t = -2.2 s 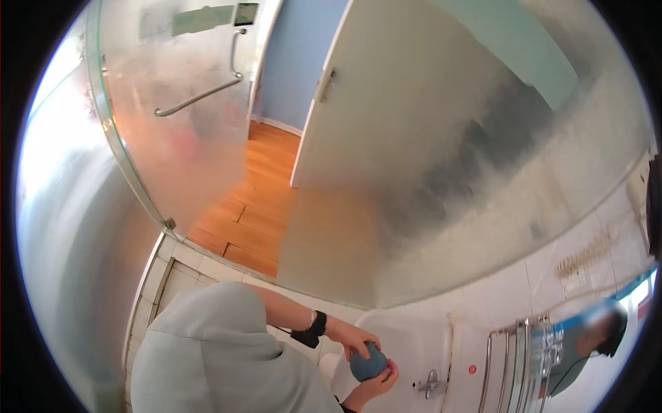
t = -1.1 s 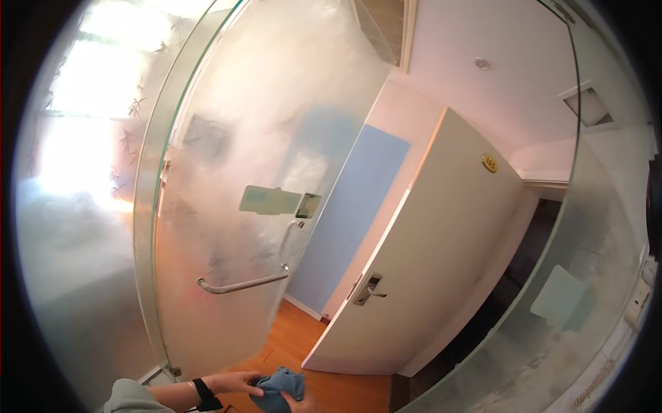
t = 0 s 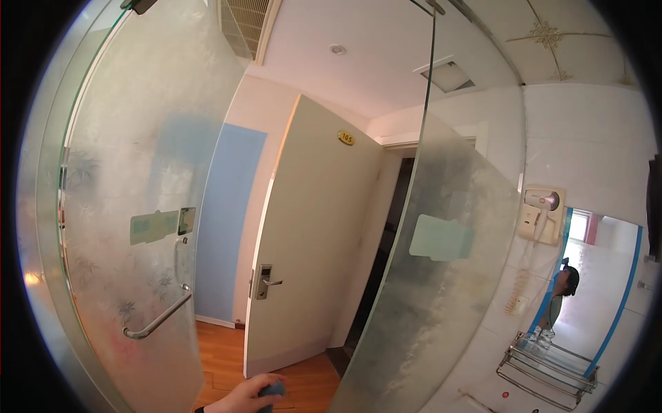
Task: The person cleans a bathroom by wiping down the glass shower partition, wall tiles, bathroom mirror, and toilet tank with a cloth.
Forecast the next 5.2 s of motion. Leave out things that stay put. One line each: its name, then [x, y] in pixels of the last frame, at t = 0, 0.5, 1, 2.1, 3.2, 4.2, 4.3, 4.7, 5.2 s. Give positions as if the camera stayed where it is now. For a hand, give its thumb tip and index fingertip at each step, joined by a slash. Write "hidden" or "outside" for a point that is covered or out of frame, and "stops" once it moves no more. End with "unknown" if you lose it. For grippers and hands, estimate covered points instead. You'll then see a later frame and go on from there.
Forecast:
blue cleaning cloth: [271, 392] [276, 395] [265, 391] [464, 129] [504, 214] [427, 316] [426, 316] [448, 298] [480, 131]
left hand: [278, 397]/[282, 380] outside/[287, 405] [229, 388]/[243, 394] [388, 332]/[372, 299] [372, 326]/[358, 309] [412, 311]/[406, 301] [409, 306]/[402, 296] [460, 333]/[472, 301] [405, 295]/[391, 248]
right hand: [272, 383]/[260, 375] [295, 389]/[279, 380] [263, 389]/[254, 387] [445, 100]/[454, 91] [504, 192]/[507, 186] [444, 287]/[433, 296] [445, 308]/[438, 312] [472, 290]/[453, 280] [476, 130]/[492, 108]

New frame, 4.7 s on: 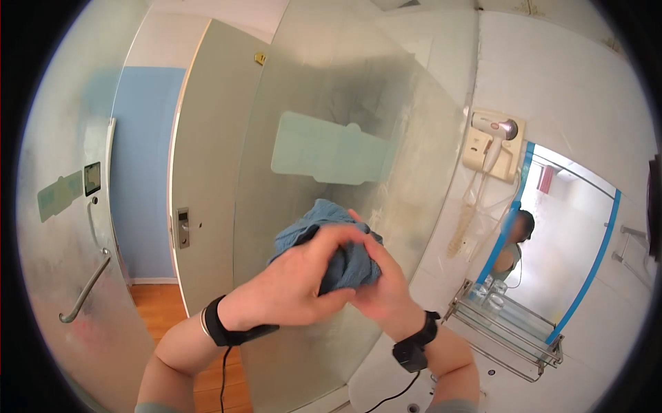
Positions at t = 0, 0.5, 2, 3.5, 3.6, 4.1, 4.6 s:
blue cleaning cloth: [329, 244] outside [414, 3] [446, 173] [439, 207] [353, 214] [363, 255]
left hand: [348, 303]/[365, 252] [263, 236]/[235, 168] [247, 252]/[241, 216] [225, 238]/[205, 206] [215, 238]/[201, 207] [224, 248]/[230, 200] [249, 306]/[234, 255]
right hand: [372, 232]/[348, 214] outside outside [436, 185]/[445, 173] [429, 217]/[439, 207] [328, 241]/[340, 216] [350, 274]/[359, 259]

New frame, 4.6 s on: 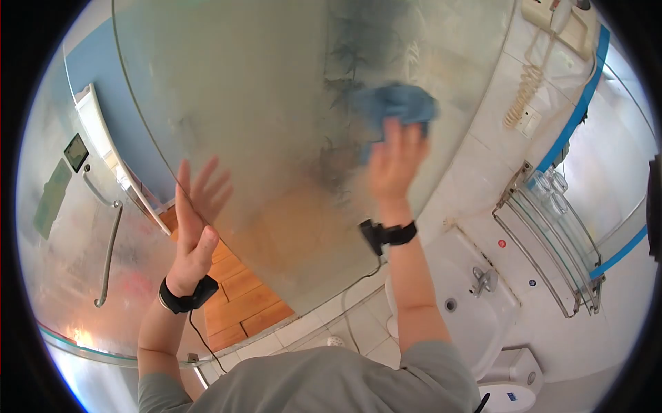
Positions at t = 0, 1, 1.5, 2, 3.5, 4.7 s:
blue cleaning cloth: [396, 114] [379, 169] [472, 126] [398, 224] [404, 147] outside
left hand: [211, 237]/[185, 160] [223, 252]/[197, 182] [216, 232]/[183, 191] [213, 232]/[184, 193] [216, 258]/[190, 198] [242, 290]/[214, 234]
right hand: [379, 144]/[390, 120] [366, 194]/[370, 177] [462, 134]/[471, 126] [401, 218]/[403, 216] [383, 162]/[406, 141] unknown

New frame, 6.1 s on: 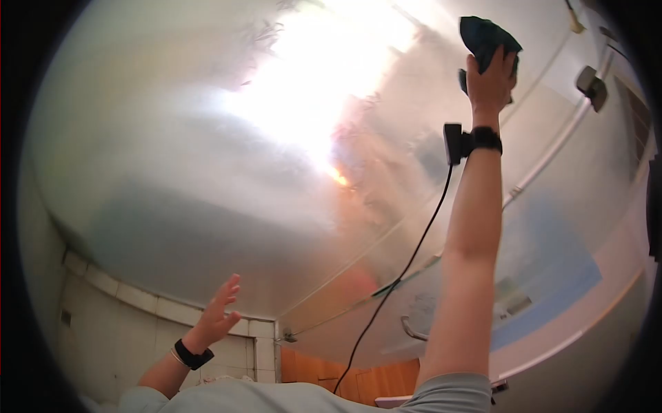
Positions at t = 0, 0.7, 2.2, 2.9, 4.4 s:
blue cleaning cloth: [487, 50] [298, 97] [196, 45] outside [87, 161]
left hand: [241, 316]/[234, 277] [183, 306]/[171, 269] [112, 288]/[104, 268] [111, 304]/[97, 285] [55, 299]/[50, 285]
right hand: [469, 54]/[501, 44] [307, 107]/[296, 100] [196, 70]/[189, 51] outside [91, 175]/[83, 171]

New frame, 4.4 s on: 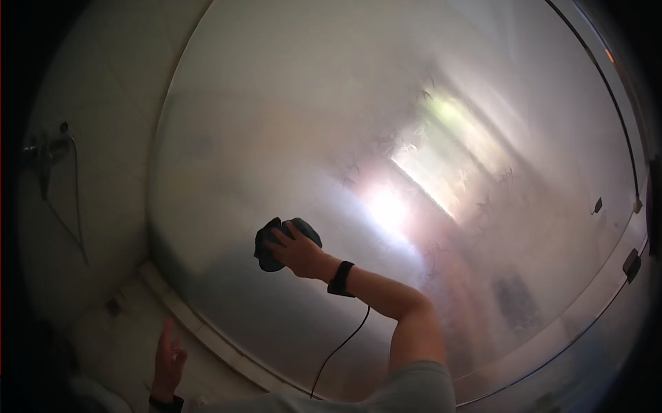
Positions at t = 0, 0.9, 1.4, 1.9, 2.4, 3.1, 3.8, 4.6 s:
blue cleaning cloth: [284, 243] [253, 215] [517, 33] [557, 57] [495, 84] [608, 61] [593, 67] [588, 30]
left hand: [186, 353]/[167, 323] [156, 344]/[134, 319] [168, 328]/[143, 301] [280, 359]/[245, 335] [431, 343]/[388, 308] [510, 394]/[506, 395] unknown
right hand: [288, 260]/[275, 249] [258, 237]/[251, 231] [520, 49]/[521, 43] [552, 71]/[556, 57] [501, 106]/[490, 93] [604, 60]/[605, 52] [597, 83]/[594, 73] [588, 33]/[584, 25]

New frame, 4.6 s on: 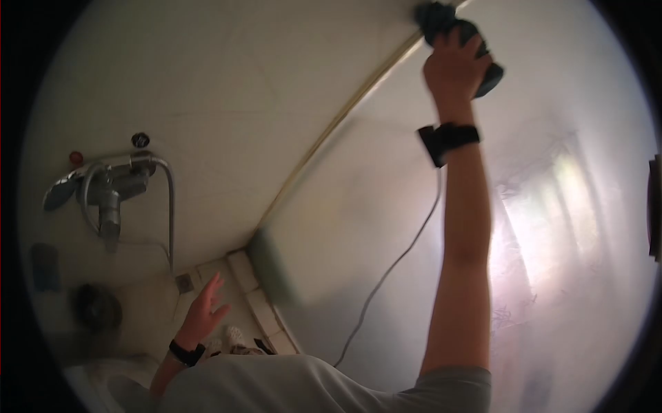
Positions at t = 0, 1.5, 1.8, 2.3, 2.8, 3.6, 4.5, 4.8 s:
blue cleaning cloth: [456, 43] [575, 155] [431, 229] [351, 274] [555, 260] [544, 315] [391, 355] [562, 357]
left hand: [228, 310]/[216, 274] [204, 325]/[195, 292] [225, 349]/[217, 318] [240, 390]/[229, 362] [233, 397]/[222, 369] [223, 379]/[223, 351] [228, 382]/[230, 355] [263, 384]/[270, 358]
right hand: [441, 51]/[448, 39] [564, 175]/[575, 160] [416, 239]/[429, 224] [348, 281]/[348, 267] [540, 264]/[547, 252] [535, 341]/[544, 327] [389, 366]/[387, 355] [552, 358]/[567, 351]

